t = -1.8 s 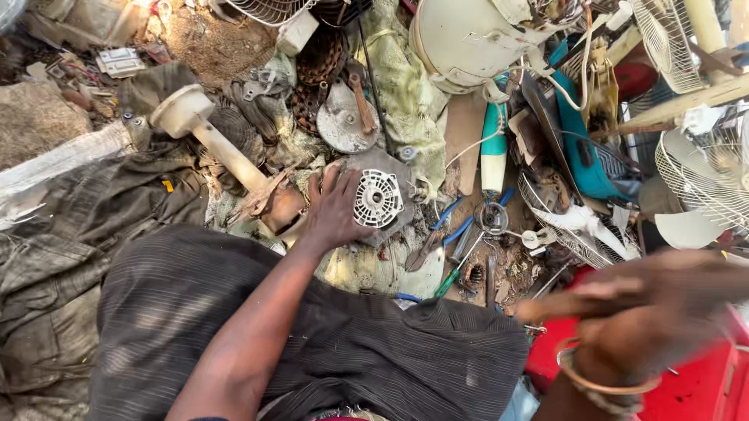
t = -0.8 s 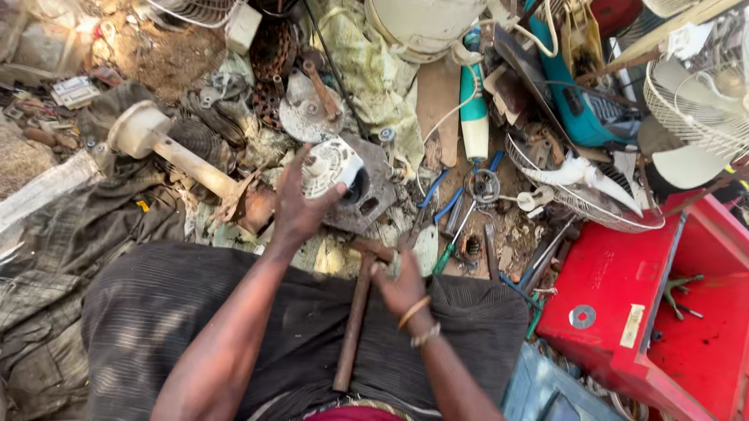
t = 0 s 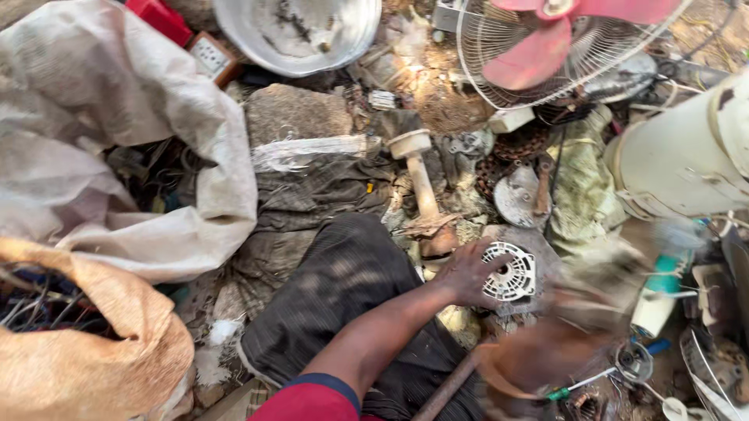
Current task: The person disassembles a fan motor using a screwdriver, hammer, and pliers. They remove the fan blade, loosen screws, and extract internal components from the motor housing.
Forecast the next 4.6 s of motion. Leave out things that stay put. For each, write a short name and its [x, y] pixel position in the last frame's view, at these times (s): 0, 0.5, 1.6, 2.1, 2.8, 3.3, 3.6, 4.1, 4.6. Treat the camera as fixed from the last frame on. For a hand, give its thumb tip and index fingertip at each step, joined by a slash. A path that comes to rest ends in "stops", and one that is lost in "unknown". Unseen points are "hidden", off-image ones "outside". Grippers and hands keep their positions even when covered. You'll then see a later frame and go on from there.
white slotted plastic motor cover: [507, 271] [514, 279] [524, 302] [524, 302] [524, 302] [521, 311] stops
green-handled screwdriver: [570, 388] [570, 388] [570, 388] [570, 388] [570, 388] [620, 408] [573, 390] [585, 368] [585, 347]
left hand: [489, 304]/[510, 256] [499, 311]/[518, 261] [403, 268]/[402, 268] [394, 234]/[384, 229] [481, 304]/[491, 266] [497, 347]/[523, 287] [499, 341]/[533, 311] [501, 340]/[532, 325] [496, 347]/[540, 302]
right hand: [545, 304]/[581, 301] [508, 381]/[510, 372] [485, 408]/[485, 397] [478, 394]/[474, 385] [506, 396]/[521, 390] [582, 405]/[591, 413] [557, 410]/[566, 405] [571, 391]/[582, 386] [576, 377]/[582, 374]

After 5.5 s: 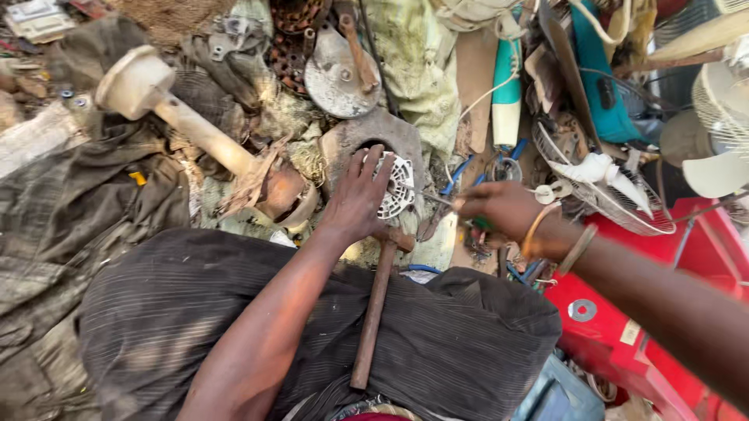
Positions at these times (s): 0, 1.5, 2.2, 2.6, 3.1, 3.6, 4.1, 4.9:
green-handled screwdriver: [459, 207] [461, 200] [471, 191] [464, 201] [462, 210] [470, 196] [468, 207] [461, 195]
left hand: [386, 229]/[389, 152] [386, 238]/[400, 164] [393, 240]/[396, 158] [385, 233]/[389, 152] stops
right hand: [458, 208]/[458, 209] [483, 227]/[457, 198] [500, 224]/[464, 187] [474, 204]/[493, 217] [464, 214]/[470, 222] [467, 193]/[471, 192] [467, 198]/[468, 202] [486, 217]/[469, 190]

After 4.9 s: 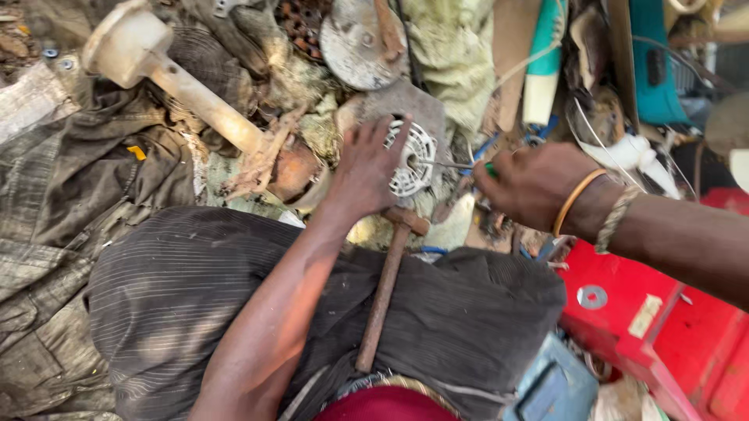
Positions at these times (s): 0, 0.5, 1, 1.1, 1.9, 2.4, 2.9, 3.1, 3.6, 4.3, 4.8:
white slotted plastic motor cover: [408, 159] [403, 155] [408, 160] [406, 155] [411, 156] [398, 147] [411, 144] [413, 144] [404, 130] [437, 137] [415, 124]
green-handled screwdriver: [477, 167] [475, 165] [476, 182] [480, 166] [488, 171] [470, 150] [498, 149] [495, 143] [484, 122] [577, 140] [495, 168]
left hand: [385, 193]/[397, 118] [398, 210]/[401, 121] [398, 199]/[408, 117] [394, 201]/[403, 116] [396, 204]/[404, 120] [388, 198]/[395, 115] [406, 185]/[410, 101] [402, 193]/[410, 104] [393, 185]/[407, 95] [416, 191]/[446, 102] [389, 186]/[386, 73]
right hand: [502, 191]/[485, 163] [481, 170]/[489, 160] [484, 188]/[490, 190] [499, 199]/[483, 168] [486, 175]/[489, 169] [503, 157]/[527, 162] [497, 155]/[501, 144] [496, 153]/[495, 135] [456, 137]/[469, 121] [538, 143]/[552, 134] [488, 177]/[476, 174]

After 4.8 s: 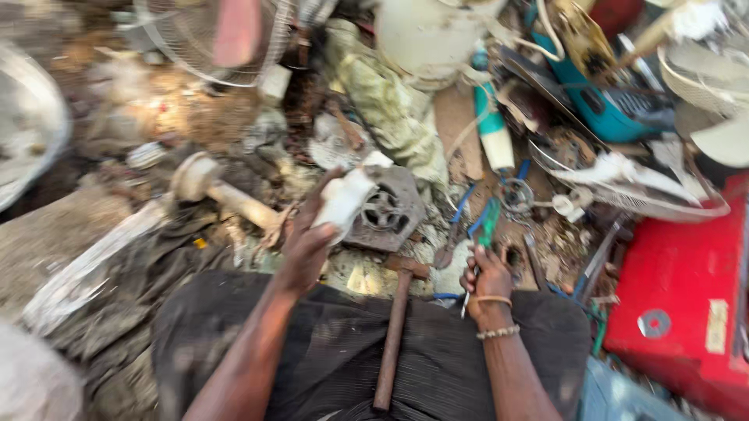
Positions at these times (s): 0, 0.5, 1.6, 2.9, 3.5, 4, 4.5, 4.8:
white slotted plastic motor cover: [348, 199] outside hidden hidden hidden hidden hidden hidden
green-handled screwdriver: [485, 240] [434, 229] [505, 234] [472, 239] [483, 249] [460, 251] [462, 247] [471, 252]
metal motor rotor with end bracket: [382, 210] [382, 210] [382, 210] [382, 210] [367, 217] [368, 216] [387, 222] [394, 225]
left hand: [330, 235]/[330, 178] outside [476, 314]/[476, 272] [367, 212]/[351, 199] [374, 249]/[365, 200] [373, 242]/[360, 196] [398, 249]/[378, 196] [409, 253]/[389, 205]
right hand: [480, 249]/[471, 249] [435, 230]/[429, 232] [509, 235]/[483, 234] [457, 244]/[472, 234] [470, 248]/[475, 239] [447, 268]/[455, 246] [472, 266]/[471, 260] [473, 271]/[476, 263]

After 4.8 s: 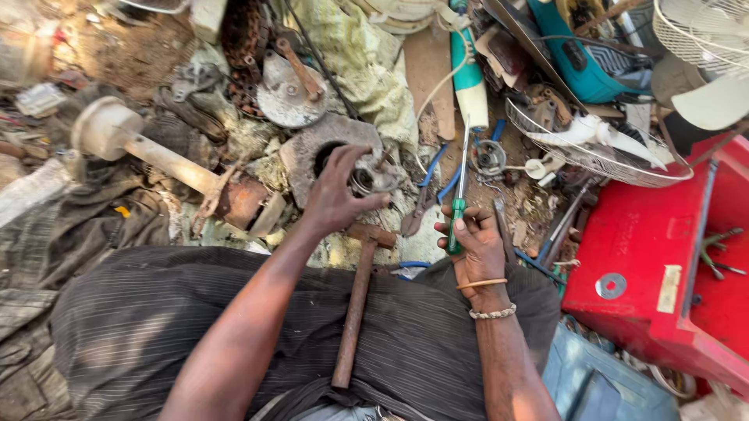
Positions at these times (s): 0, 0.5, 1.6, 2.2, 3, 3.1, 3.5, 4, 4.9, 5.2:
green-handled screwdriver: [459, 201] [438, 231] [385, 231] [418, 219] [391, 226] [382, 229] [383, 223] stops
metal motor rotor with end bracket: [372, 173] [374, 177] [362, 172] [361, 172] [366, 161] [366, 168] [384, 193] [385, 189] [323, 193] [315, 193]
left hand: [390, 205]/[366, 150] [389, 209]/[364, 147] [373, 208]/[358, 147] [373, 208]/[354, 148] [365, 189]/[346, 132] [363, 192]/[352, 141] [375, 221]/[385, 177] [373, 215]/[372, 185] [339, 212]/[286, 151] [337, 222]/[301, 163]
right hand: [461, 221]/[464, 212] [445, 242]/[439, 231] [393, 242]/[383, 229] [420, 227]/[415, 214] [385, 228]/[389, 226] [377, 237]/[384, 230] [388, 286]/[384, 274] [550, 280]/[547, 268] [396, 259]/[392, 250] [416, 256]/[409, 247]

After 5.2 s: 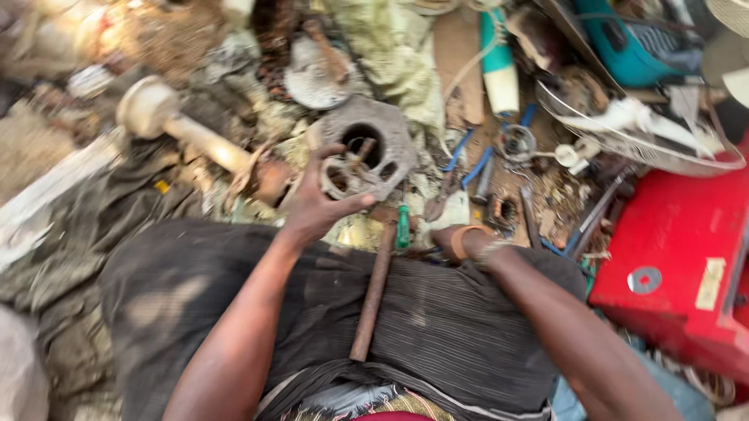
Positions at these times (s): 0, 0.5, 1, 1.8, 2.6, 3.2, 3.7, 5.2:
metal motor rotor with end bracket: [351, 173] [361, 178] [365, 184] [369, 198] [377, 205] [402, 216] stops
blue-handled pliers: hidden [470, 242] [408, 263] [401, 231] [415, 243] [446, 245] [458, 223] [430, 258]
left hand: [370, 204]/[340, 149] [386, 209]/[350, 137] [387, 212]/[348, 157] [385, 222]/[358, 168] [396, 236]/[371, 166] [391, 246]/[388, 171] [389, 249]/[381, 175] [399, 232]/[396, 181]
right hand: [447, 251]/[440, 243] [472, 272]/[475, 257] [409, 286]/[388, 246] [402, 245]/[380, 231] [417, 253]/[393, 249] [446, 259]/[424, 247] [421, 229]/[438, 213] [429, 266]/[397, 269]

